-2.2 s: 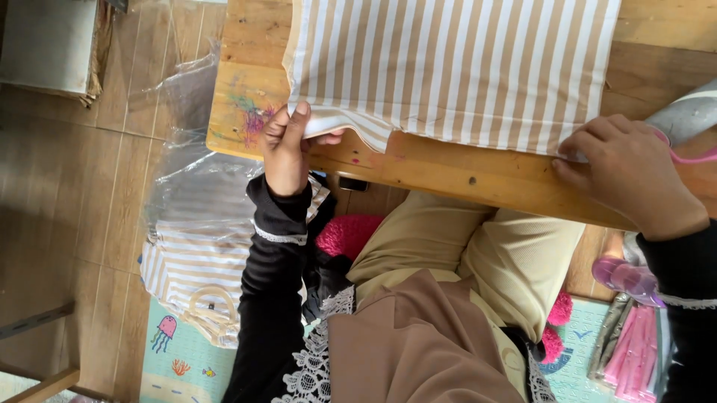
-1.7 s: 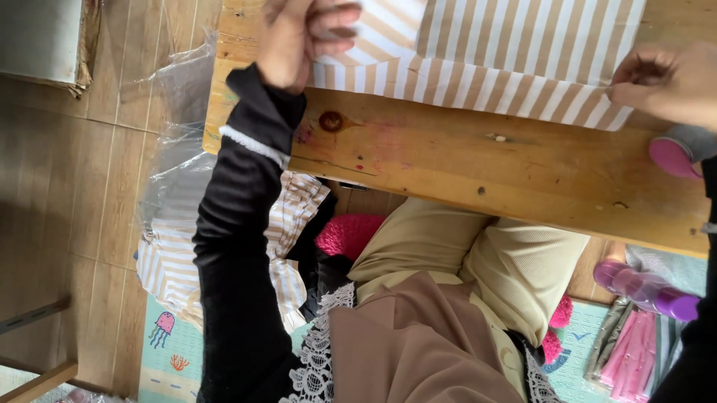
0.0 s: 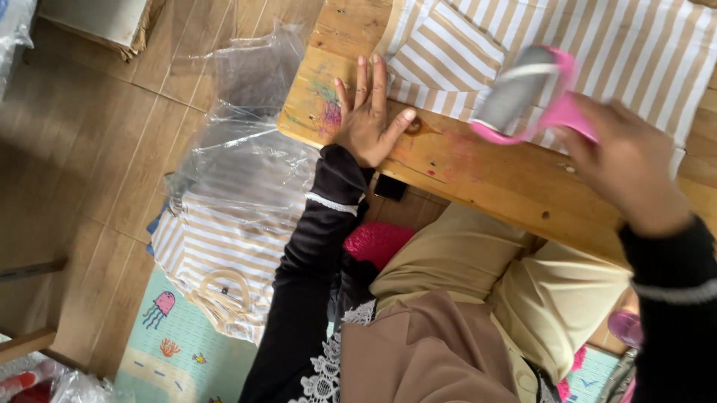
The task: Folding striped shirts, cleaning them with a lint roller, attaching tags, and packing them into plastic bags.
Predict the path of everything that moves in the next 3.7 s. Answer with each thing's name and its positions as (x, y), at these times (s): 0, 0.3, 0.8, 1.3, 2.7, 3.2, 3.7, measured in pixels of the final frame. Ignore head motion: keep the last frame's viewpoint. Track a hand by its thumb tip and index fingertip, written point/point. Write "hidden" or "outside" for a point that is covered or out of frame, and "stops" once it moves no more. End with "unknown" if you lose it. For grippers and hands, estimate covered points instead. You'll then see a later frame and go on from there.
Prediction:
beige and white striped shirt: (538, 62) (538, 62) (538, 62) (560, 86) (554, 108) (540, 104) (540, 104)
pink lint roller: (538, 103) (406, 30) (652, 161) outside hidden (671, 63) outside
left hand: (409, 112)/(378, 59) (404, 110)/(362, 52) (485, 121)/(497, 73) (450, 110)/(472, 95) (514, 104)/(526, 65) outside (454, 5)/outside
right hand: (570, 128)/(574, 99) (426, 43)/(434, 18) (686, 200)/(710, 169) outside unknown

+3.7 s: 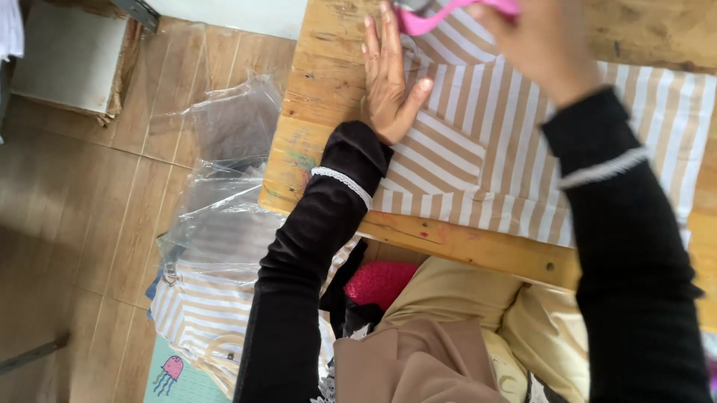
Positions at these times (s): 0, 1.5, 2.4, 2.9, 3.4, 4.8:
beige and white striped shirt: (527, 146) (528, 144) (529, 170) (541, 159) stops
pink lint roller: (439, 11) hidden outside outside (558, 138) (690, 214)
left hand: (430, 79)/(391, 17) outside (432, 130)/(430, 83) (408, 152)/(395, 103) (362, 106)/(365, 46) (468, 144)/(466, 89)
right hand: (478, 4)/outside (685, 60)/(683, 48) (599, 175)/(613, 122) unknown

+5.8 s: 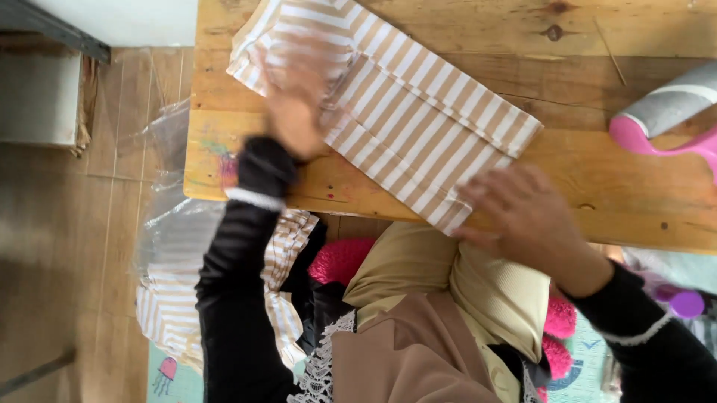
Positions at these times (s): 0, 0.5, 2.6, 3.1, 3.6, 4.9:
beige and white striped shirt: (387, 106) (372, 119) (377, 73) stops
pink lint roller: (674, 121) (674, 121) hidden (583, 107) (276, 85) (413, 125)
left hand: (342, 110)/(336, 58) (410, 226)/(418, 218) (443, 180)/(422, 122) (418, 224)/(402, 178) (415, 221)/(400, 174) (390, 58)/(384, 9)
right hand: (460, 220)/(465, 175) (476, 190)/(487, 150) (518, 52)/(529, 3) (601, 139)/(618, 161) (297, 91)/(295, 69) (441, 147)/(444, 115)

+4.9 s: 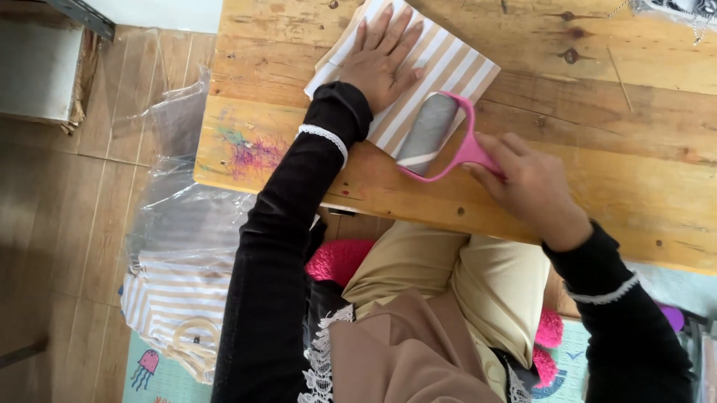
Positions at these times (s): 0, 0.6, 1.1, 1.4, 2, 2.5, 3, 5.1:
beige and white striped shirt: (406, 76) (393, 83) (427, 103) (466, 149) (488, 82) (450, 107) stops
pink lint roller: (445, 140) (608, 155) (608, 155) (608, 155) (608, 155) (570, 134) (373, 47) (646, 164)
left hand: (420, 72)/(417, 25) (460, 72)/(477, 48) (456, 60)/(465, 50) (389, 100)/(380, 95) (429, 154)/(438, 146) (436, 188)/(441, 177) (435, 187)/(438, 171) (486, 177)/(498, 112)
right hand: (471, 164)/(477, 133) (564, 197)/(596, 168) (444, 156)/(510, 99) (565, 151)/(572, 134) (606, 99)/(614, 60) (597, 190)/(626, 148) (416, 74)/(399, 40) outside

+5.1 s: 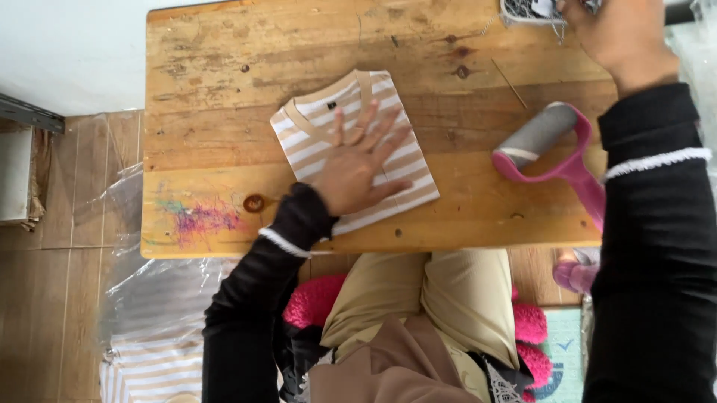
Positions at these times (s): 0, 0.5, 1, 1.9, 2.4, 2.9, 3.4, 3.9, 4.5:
black hang tag with string: hidden hidden hidden (353, 83) (330, 99) (390, 159) (381, 156) (385, 152) (375, 148)
left hand: (407, 185)/(403, 126) (417, 176)/(414, 120) (411, 170)/(402, 110) (344, 99)/(343, 89) (332, 103)/(333, 95) (326, 105)/(314, 86) (312, 100)/(310, 93) (319, 101)/(316, 99) (322, 97)/(317, 86)

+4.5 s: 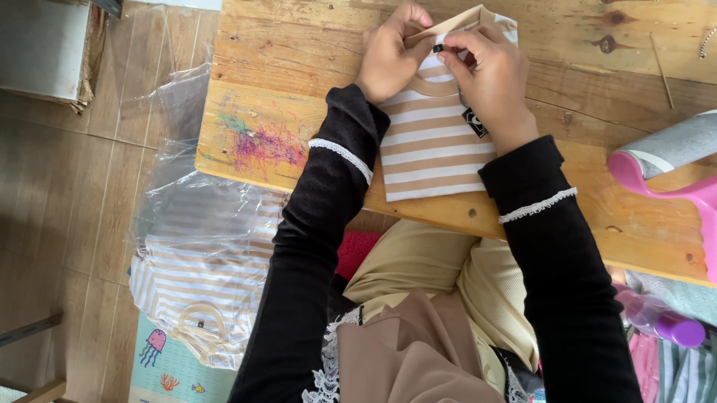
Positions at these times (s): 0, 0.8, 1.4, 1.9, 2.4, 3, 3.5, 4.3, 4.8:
left hand: (428, 42)/(427, 27) (430, 42)/(432, 31) (435, 41)/(436, 23) (437, 44)/(439, 25) (443, 49)/(441, 24) (443, 50)/(442, 24) (437, 49)/(441, 27) (432, 43)/(435, 38) (431, 47)/(433, 32)
right hand: (442, 54)/(447, 44) (441, 50)/(445, 42) (459, 49)/(464, 20) (452, 47)/(451, 43) (445, 51)/(449, 43) (451, 51)/(452, 47) (452, 56)/(451, 47) (452, 57)/(450, 46) (448, 53)/(446, 40)

